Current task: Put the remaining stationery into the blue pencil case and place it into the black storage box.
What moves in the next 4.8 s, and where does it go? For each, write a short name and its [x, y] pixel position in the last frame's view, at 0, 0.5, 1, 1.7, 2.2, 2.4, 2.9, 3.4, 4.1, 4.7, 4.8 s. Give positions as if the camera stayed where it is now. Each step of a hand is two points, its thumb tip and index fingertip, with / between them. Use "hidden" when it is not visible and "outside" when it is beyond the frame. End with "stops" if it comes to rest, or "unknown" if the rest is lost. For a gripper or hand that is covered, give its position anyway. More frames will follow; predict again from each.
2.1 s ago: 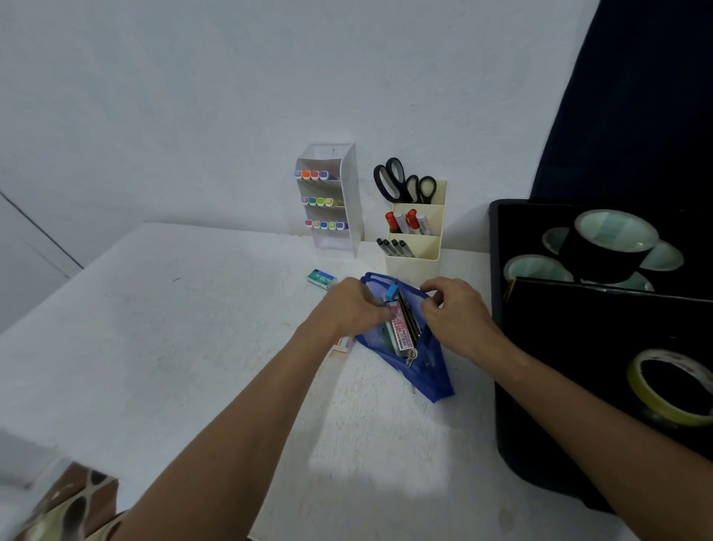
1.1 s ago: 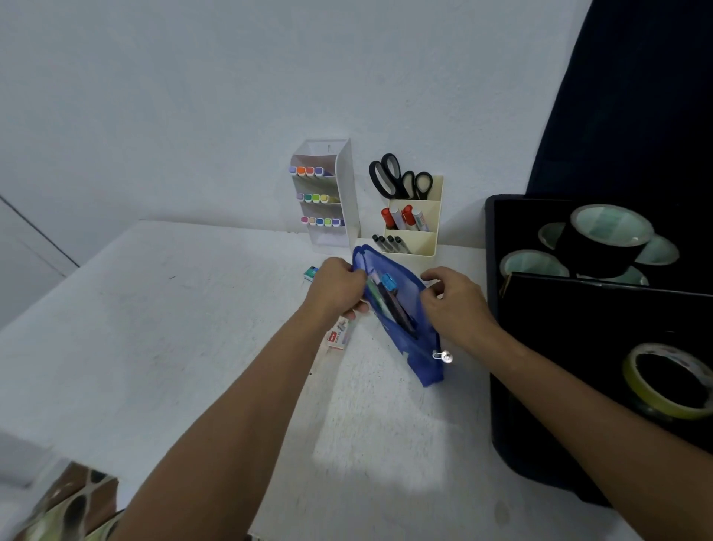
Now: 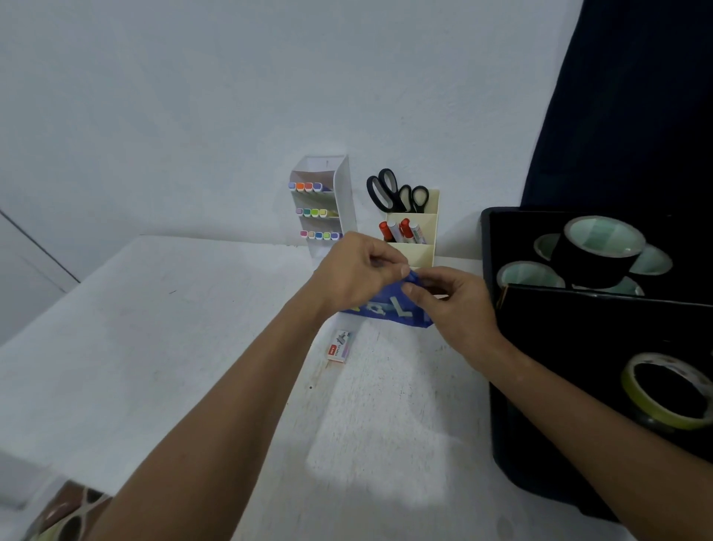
blue pencil case: [389, 301] [387, 297] [395, 293] [414, 278] [450, 287] [502, 310] [627, 411] [610, 423] [595, 421] [607, 418] [607, 418]
left hand: [405, 262]/[408, 261] [402, 243]/[399, 259] [343, 283]/[337, 300] [356, 255]/[352, 283] [390, 250]/[382, 259] [445, 272]/[435, 273] [572, 342]/[556, 298] [600, 383]/[576, 361] [569, 411]/[583, 383] [574, 349]/[586, 322] [537, 307]/[553, 285]
right hand: [408, 282]/[412, 268] [411, 274]/[413, 259] [441, 254]/[438, 250] [471, 245]/[468, 250] [510, 300]/[508, 253] [567, 317]/[566, 297] outside [664, 425]/[666, 414] [633, 456]/[632, 424] [611, 377]/[616, 346] [570, 335]/[574, 306]

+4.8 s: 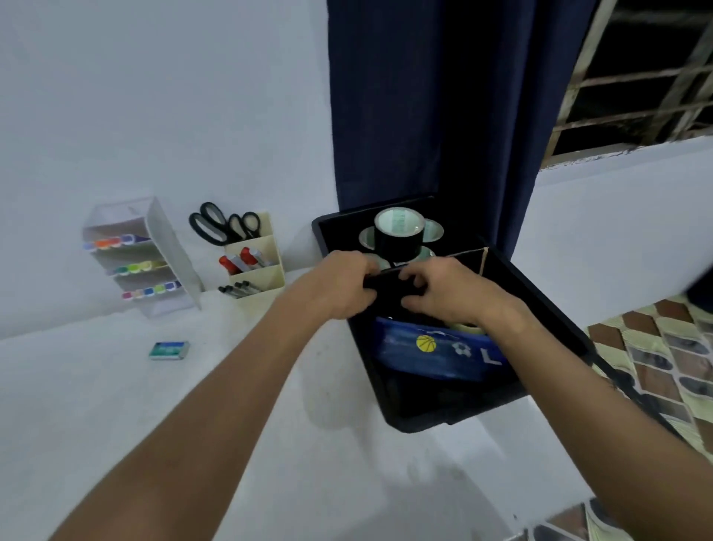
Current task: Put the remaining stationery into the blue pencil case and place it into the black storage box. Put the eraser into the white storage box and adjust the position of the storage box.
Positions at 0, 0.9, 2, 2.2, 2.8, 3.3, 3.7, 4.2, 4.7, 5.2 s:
blue-green eraser: [169, 350] [169, 350] [154, 373] [156, 373] [144, 316] [157, 309] [161, 305] [164, 303] stops
white eraser with red label: [216, 397] [216, 397] [204, 364] [209, 363] [174, 308] [176, 304] [176, 305] [178, 304] stops
left hand: [373, 288]/[378, 267] [156, 359]/[136, 343] [170, 387]/[137, 361] [167, 379]/[130, 359] [148, 316]/[134, 309] [158, 309]/[155, 307] [149, 308]/[154, 306] [150, 305]/[158, 307] [157, 316]/[161, 308] [121, 305]/[113, 298]
right hand: [400, 301]/[396, 279] [197, 430]/[202, 371] [193, 388]/[205, 342] [198, 378]/[211, 354] [167, 317]/[176, 303] [171, 312]/[173, 302] [173, 307]/[168, 301] [177, 302]/[175, 309] [174, 303]/[172, 307] [168, 300]/[167, 291]

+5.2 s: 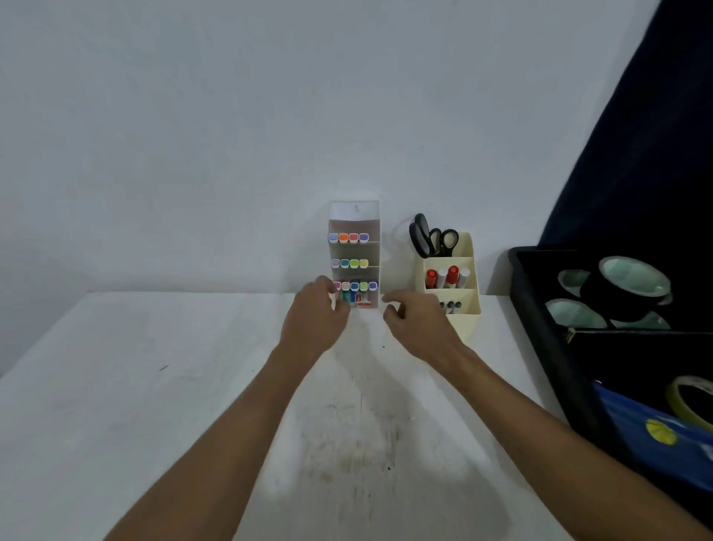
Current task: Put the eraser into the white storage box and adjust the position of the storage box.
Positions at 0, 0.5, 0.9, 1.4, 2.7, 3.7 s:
white translucent marker organizer: [354, 254] [352, 256] [358, 255] [361, 255] [380, 273] [380, 273]
cream organizer with scissors and pens: [449, 286] [449, 288] [433, 287] [413, 288] [427, 300] [427, 300]
black storage box: [629, 368] [629, 368] [629, 368] [629, 368] [599, 356] [518, 352]
left hand: [343, 295]/[334, 286] [344, 273]/[344, 268] [356, 281]/[351, 263] [368, 282]/[360, 262] [658, 461]/[604, 412] [495, 454]/[483, 424]
right hand: [389, 303]/[383, 293] [481, 276]/[467, 281] [455, 275]/[442, 277] [436, 273]/[429, 273] outside outside

